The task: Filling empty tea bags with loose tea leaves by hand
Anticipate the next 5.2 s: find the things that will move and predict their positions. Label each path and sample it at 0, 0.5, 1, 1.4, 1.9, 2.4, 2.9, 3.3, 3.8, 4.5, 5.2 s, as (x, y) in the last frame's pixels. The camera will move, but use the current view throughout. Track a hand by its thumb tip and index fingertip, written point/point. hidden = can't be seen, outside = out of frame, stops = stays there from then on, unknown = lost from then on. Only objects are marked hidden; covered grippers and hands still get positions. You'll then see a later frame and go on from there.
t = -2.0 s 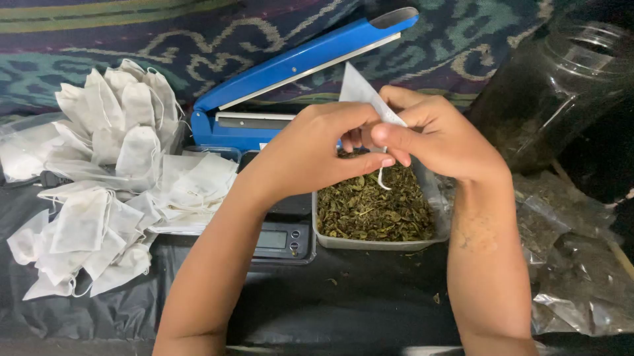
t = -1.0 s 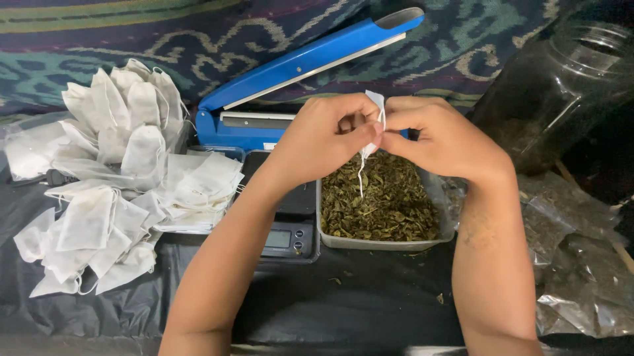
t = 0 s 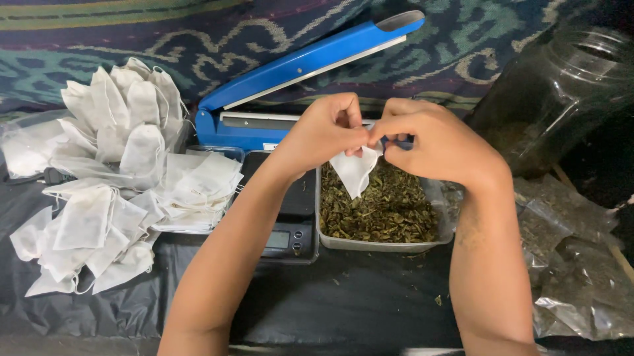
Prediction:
white drawstring tea bag: (356, 168) (362, 164) (369, 151) (373, 139) (356, 115) (357, 118) (349, 116) (351, 122) (350, 116) (350, 114) (367, 154)
left hand: (363, 138)/(354, 135) (366, 140)/(358, 131) (372, 212)/(384, 125) (384, 170)/(382, 143) (360, 136)/(350, 120) (357, 137)/(353, 117) (349, 136)/(341, 112) (351, 141)/(343, 112) (366, 135)/(348, 107) (366, 133)/(352, 105) (375, 179)/(374, 165)
right hand: (388, 145)/(367, 150) (384, 171)/(407, 177) (374, 166)/(411, 166) (373, 164)/(392, 171) (402, 148)/(399, 149) (361, 227)/(361, 204) (346, 198)/(342, 177) (346, 234)/(346, 211) (359, 231)/(356, 207) (363, 213)/(365, 201) (395, 154)/(390, 144)

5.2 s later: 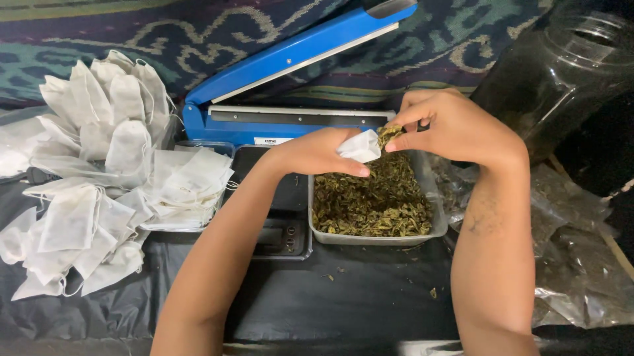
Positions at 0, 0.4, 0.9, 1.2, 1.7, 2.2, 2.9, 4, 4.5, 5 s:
white drawstring tea bag: (360, 147) (360, 147) (347, 121) (341, 119) (345, 127) (356, 154) (341, 111) (357, 161) (357, 154) (343, 125)
left hand: (368, 173)/(366, 159) (372, 174)/(370, 157) (361, 145)/(359, 132) (352, 143)/(349, 131) (351, 151)/(350, 140) (361, 181)/(369, 161) (364, 138)/(360, 109) (353, 186)/(367, 163) (360, 182)/(372, 163) (356, 146)/(356, 123)
right hand: (388, 148)/(383, 137) (378, 147)/(373, 131) (372, 184)/(369, 180) (333, 223)/(335, 204) (358, 191)/(364, 188) (377, 155)/(365, 142) (368, 202)/(364, 188) (373, 148)/(368, 138) (374, 142)/(365, 140) (369, 143)/(368, 147)

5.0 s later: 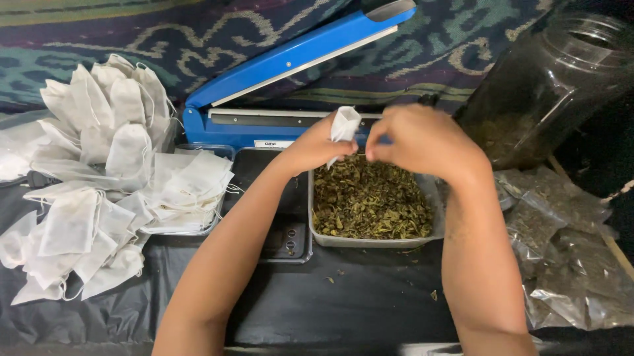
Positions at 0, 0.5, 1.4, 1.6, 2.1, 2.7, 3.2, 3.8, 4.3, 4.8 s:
white drawstring tea bag: (344, 128) (345, 126) (356, 149) (357, 152) (350, 138) (345, 131) (359, 149) (357, 146) (352, 136) (371, 166)
left hand: (357, 148)/(358, 126) (359, 148)/(353, 119) (362, 174)/(365, 150) (363, 175)/(368, 152) (359, 158)/(363, 133) (355, 151)/(356, 127) (366, 169)/(366, 148) (366, 167)/(369, 143) (369, 153)/(369, 140) (366, 199)/(375, 141)
right hand: (370, 145)/(369, 149) (351, 222)/(358, 205) (380, 144)/(372, 136) (374, 142)/(367, 136) (374, 186)/(371, 183) (350, 216)/(355, 212) (382, 138)/(373, 131) (363, 136)/(367, 126) (380, 116)/(364, 113) (384, 138)/(375, 147)

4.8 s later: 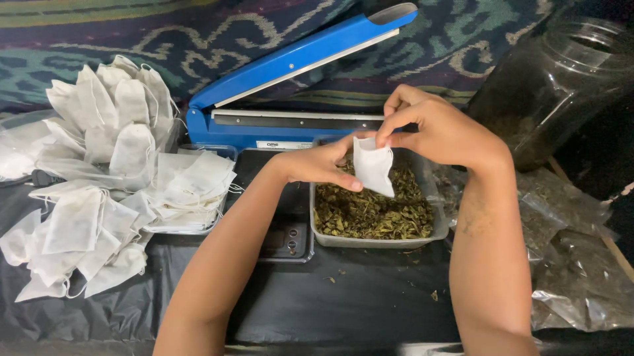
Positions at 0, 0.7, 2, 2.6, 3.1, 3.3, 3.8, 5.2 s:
white drawstring tea bag: (372, 165) (355, 129) (359, 150) (358, 146) (351, 137) (351, 149) (362, 156) (282, 138)
left hand: (367, 197)/(377, 141) (370, 142)/(365, 127) (368, 173)/(370, 158) (371, 168)/(374, 155) (374, 155)/(374, 135) (375, 158)/(377, 134) (369, 143)/(376, 132) (266, 131)/(270, 132)
right hand: (385, 137)/(376, 147) (389, 141)/(379, 135) (381, 136)/(368, 135) (375, 135)/(368, 134) (374, 140)/(371, 128) (364, 134)/(356, 133) (374, 136)/(378, 139) (375, 138)/(371, 121)

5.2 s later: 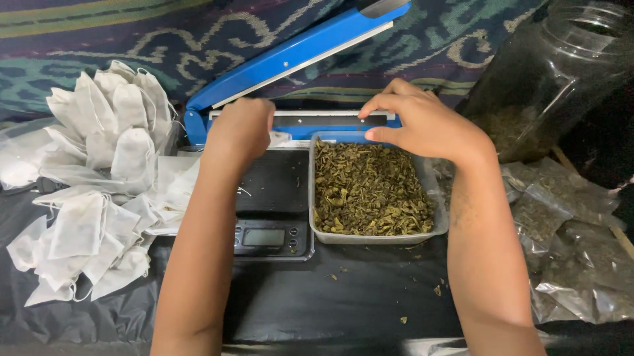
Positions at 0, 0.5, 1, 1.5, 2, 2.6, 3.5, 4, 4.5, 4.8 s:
white drawstring tea bag: (277, 138) (275, 177) (281, 183) (338, 161) (358, 194) (352, 187) (361, 159) (352, 169) (357, 171) (275, 121)
left hand: (261, 132)/(265, 132) (268, 177)/(267, 161) (277, 175)/(278, 169) (325, 140)/(333, 115) (331, 169)/(330, 180) (336, 181)/(339, 184) (368, 160)/(366, 145) (378, 130)/(386, 139) (374, 131)/(382, 152) (274, 92)/(288, 91)
right hand: (370, 135)/(366, 118) (369, 138)/(365, 120) (370, 136)/(368, 119) (348, 158)/(335, 127) (354, 172)/(355, 169) (350, 174)/(349, 174) (352, 126)/(362, 136) (401, 69)/(400, 97) (404, 50)/(401, 92) (438, 33)/(439, 30)

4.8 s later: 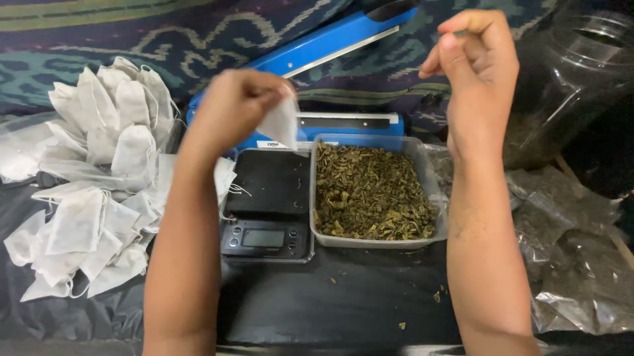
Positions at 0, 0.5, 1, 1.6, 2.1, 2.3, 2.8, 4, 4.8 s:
white drawstring tea bag: (279, 121) (38, 85) (34, 95) (71, 91) hidden hidden hidden hidden hidden
white drawstring tea bag: (224, 176) (224, 176) (224, 176) (224, 176) (224, 176) (224, 176) (224, 176) (207, 142) (350, 100)
left hand: (279, 91)/(293, 91) (15, 88)/(16, 66) (1, 87)/(22, 107) (65, 110)/(18, 75) (43, 100)/(64, 75) (56, 114)/(93, 94) (216, 149)/(222, 146) (193, 133)/(188, 125) (333, 101)/(311, 64)
right hand: (447, 36)/(448, 33) (484, 22)/outside (485, 23)/outside (470, 27)/(510, 3) (455, 37)/(467, 24) (448, 40)/(456, 31) (452, 39)/(458, 35) (442, 43)/(443, 45) (363, 111)/(349, 101)

